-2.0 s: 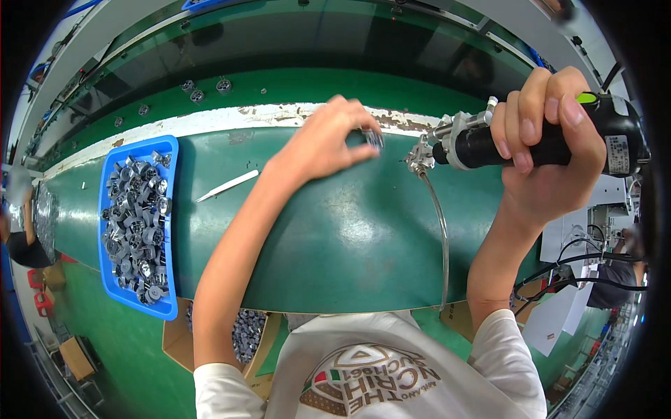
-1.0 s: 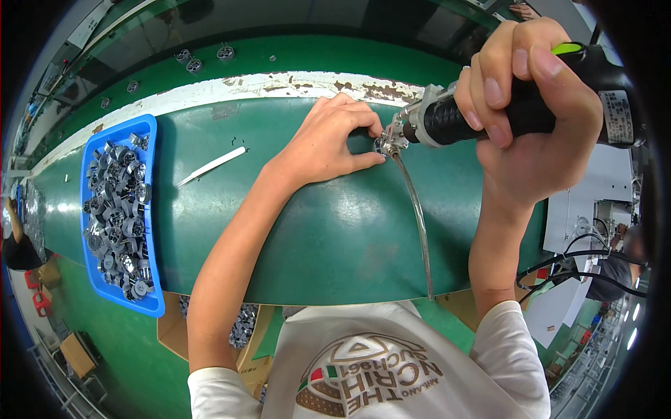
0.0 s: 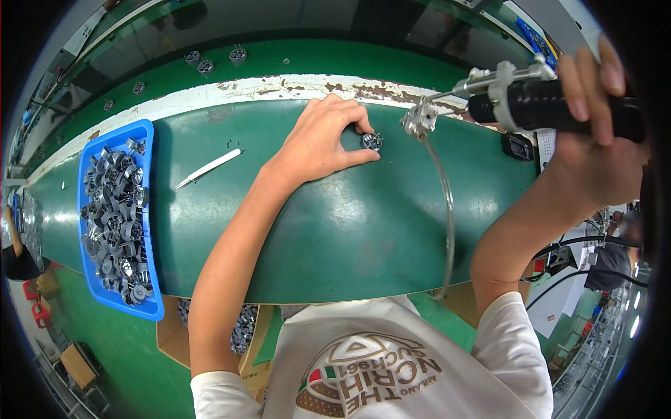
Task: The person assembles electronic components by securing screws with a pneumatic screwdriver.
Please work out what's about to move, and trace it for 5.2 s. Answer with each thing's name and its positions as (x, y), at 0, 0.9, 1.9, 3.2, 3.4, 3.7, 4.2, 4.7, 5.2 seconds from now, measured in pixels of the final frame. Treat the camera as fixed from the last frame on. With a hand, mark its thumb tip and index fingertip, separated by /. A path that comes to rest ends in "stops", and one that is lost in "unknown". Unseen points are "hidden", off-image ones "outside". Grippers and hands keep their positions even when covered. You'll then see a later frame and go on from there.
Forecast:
black pneumatic screwdriver: (545, 107) (497, 103) (560, 142) (527, 109) (500, 96) (489, 95) (476, 91) stops
round grey plug insert: (371, 141) (373, 141) (269, 125) hidden hidden hidden hidden hidden hidden
round grey plug insert: (206, 67) (206, 67) (206, 67) (375, 138) stops
left hand: (371, 157)/(361, 136) (374, 157)/(357, 133) (265, 139)/(254, 114) (370, 154)/(370, 133) stops

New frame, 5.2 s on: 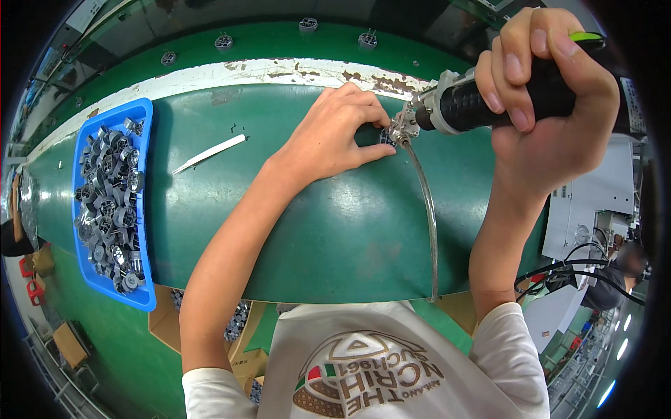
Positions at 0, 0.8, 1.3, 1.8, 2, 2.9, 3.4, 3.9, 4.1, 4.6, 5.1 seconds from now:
black pneumatic screwdriver: (514, 96) (572, 115) (538, 111) (525, 104) (509, 87) (583, 144) (610, 153) (611, 146) (611, 145) (554, 90) (545, 78)
round grey plug insert: (168, 59) (168, 59) (168, 59) (168, 59) (168, 59) (168, 59) (168, 59) (241, 28) (390, 89) (396, 123) (398, 122)
left hand: (382, 150)/(377, 128) (388, 152)/(366, 125) (386, 154)/(360, 124) (387, 155)/(360, 126) (387, 153)/(360, 125) (133, 192)/(103, 165) (125, 155)/(102, 140) (264, 44)/(251, 37) (369, 105)/(367, 84) (387, 142)/(387, 117) (388, 142)/(385, 117)

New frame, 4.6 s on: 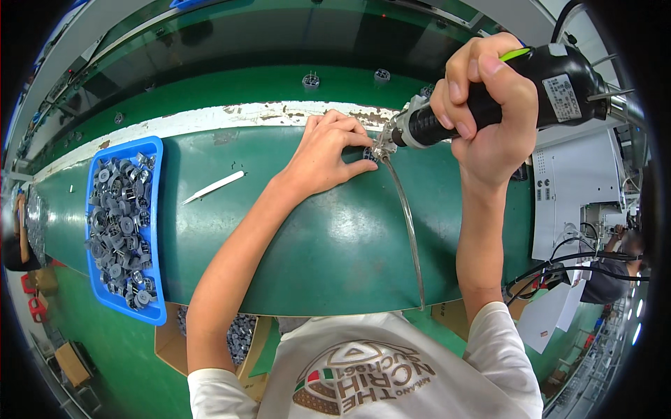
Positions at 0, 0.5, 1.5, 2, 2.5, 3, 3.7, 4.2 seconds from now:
black pneumatic screwdriver: (493, 105) (485, 96) (520, 119) (489, 100) (478, 93) (476, 92) (536, 135) (569, 141)
round grey plug insert: (370, 154) (373, 153) (363, 150) (365, 151) (366, 150) (352, 151) (332, 152) (357, 188)
left hand: (369, 169)/(369, 147) (371, 169)/(368, 147) (376, 170)/(356, 144) stops
right hand: (503, 64)/(479, 71) (486, 57)/(463, 65) (607, 98)/(587, 89) (501, 58)/(480, 63) (482, 50)/(465, 60) (477, 48)/(462, 58) (600, 87)/(576, 93) (579, 93)/(560, 93)

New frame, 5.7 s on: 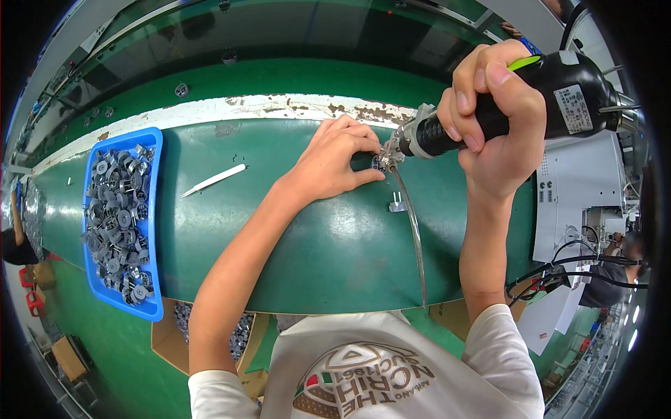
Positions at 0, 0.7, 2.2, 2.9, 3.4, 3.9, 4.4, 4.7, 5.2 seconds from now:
black pneumatic screwdriver: (498, 113) (483, 88) (497, 100) (545, 151) (576, 135) (515, 92) (495, 92) (485, 87) (469, 70)
round grey plug insert: (380, 162) (377, 160) (372, 159) (357, 190) stops
round grey plug insert: (181, 90) (181, 90) (181, 90) (181, 90) (286, 75) (387, 150) (381, 150) (379, 151) (376, 150)
left hand: (375, 178)/(375, 156) (376, 177)/(370, 152) (378, 176)/(359, 152) (337, 161)/(327, 130) (287, 93)/(278, 82) (373, 169)/(364, 149) stops
right hand: (511, 74)/(486, 79) (472, 44)/(462, 69) (486, 57)/(473, 73) (602, 109)/(579, 110) (579, 86)/(563, 89) (473, 49)/(478, 58) (468, 46)/(464, 53) (463, 41)/(450, 48) (440, 24)/(434, 41)

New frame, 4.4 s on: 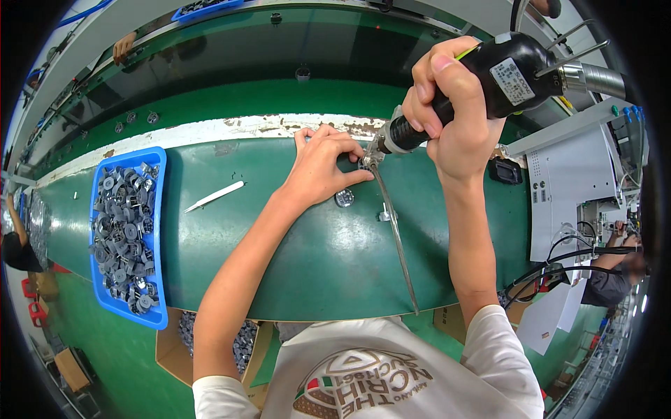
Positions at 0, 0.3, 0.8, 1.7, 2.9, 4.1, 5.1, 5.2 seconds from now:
black pneumatic screwdriver: (461, 100) (453, 96) (438, 81) (469, 110) (544, 150) (469, 109) (419, 74) (426, 81)
round grey plug insert: (366, 163) (363, 164) (360, 164) (354, 164) (353, 199) (336, 211) stops
round grey plug insert: (303, 73) (303, 73) (303, 73) (303, 73) (303, 73) (352, 170) stops
left hand: (366, 179)/(354, 162) (367, 180)/(354, 163) (370, 180)/(354, 158) (372, 183)/(350, 160) (356, 203)/(347, 173) (355, 185)/(354, 163) stops
right hand: (432, 59)/(429, 66) (428, 55)/(418, 63) (408, 42)/(404, 58) (469, 63)/(455, 77) (579, 96)/(554, 107) (451, 63)/(443, 68) (403, 36)/(395, 49) (409, 41)/(400, 53)

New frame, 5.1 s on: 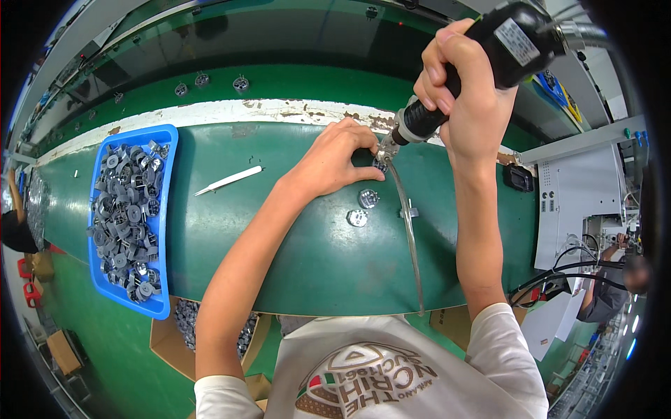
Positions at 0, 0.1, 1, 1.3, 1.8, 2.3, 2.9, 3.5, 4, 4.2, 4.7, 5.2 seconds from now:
black pneumatic screwdriver: (467, 75) (473, 84) (504, 118) (498, 115) (516, 120) (566, 145) (535, 124) (499, 108) (490, 97) (538, 162) (514, 115) hidden
round grey plug insert: (379, 163) (379, 163) (377, 161) (378, 160) (374, 163) (368, 190) stops
round grey plug insert: (241, 84) (241, 84) (241, 84) (241, 84) (241, 84) (241, 84) (411, 159) (397, 157) (394, 158) stops
left hand: (379, 178)/(371, 153) (379, 179)/(371, 153) (380, 179)/(364, 152) (379, 180)/(363, 152) (373, 180)/(361, 153) (285, 89)/(271, 75) (378, 175)/(380, 155) (381, 177)/(376, 156) (381, 178)/(373, 155) (386, 179)/(376, 154) (383, 179)/(368, 152) (382, 179)/(368, 152)
right hand: (455, 37)/(445, 48) (461, 43)/(450, 52) (509, 78)/(493, 87) (498, 73)/(484, 85) (519, 74)/(501, 80) (586, 103)/(562, 108) (543, 84)/(519, 87) (500, 67)/(478, 76) (479, 58)/(465, 72) (619, 153)/(600, 146) (520, 74)/(501, 82) unknown

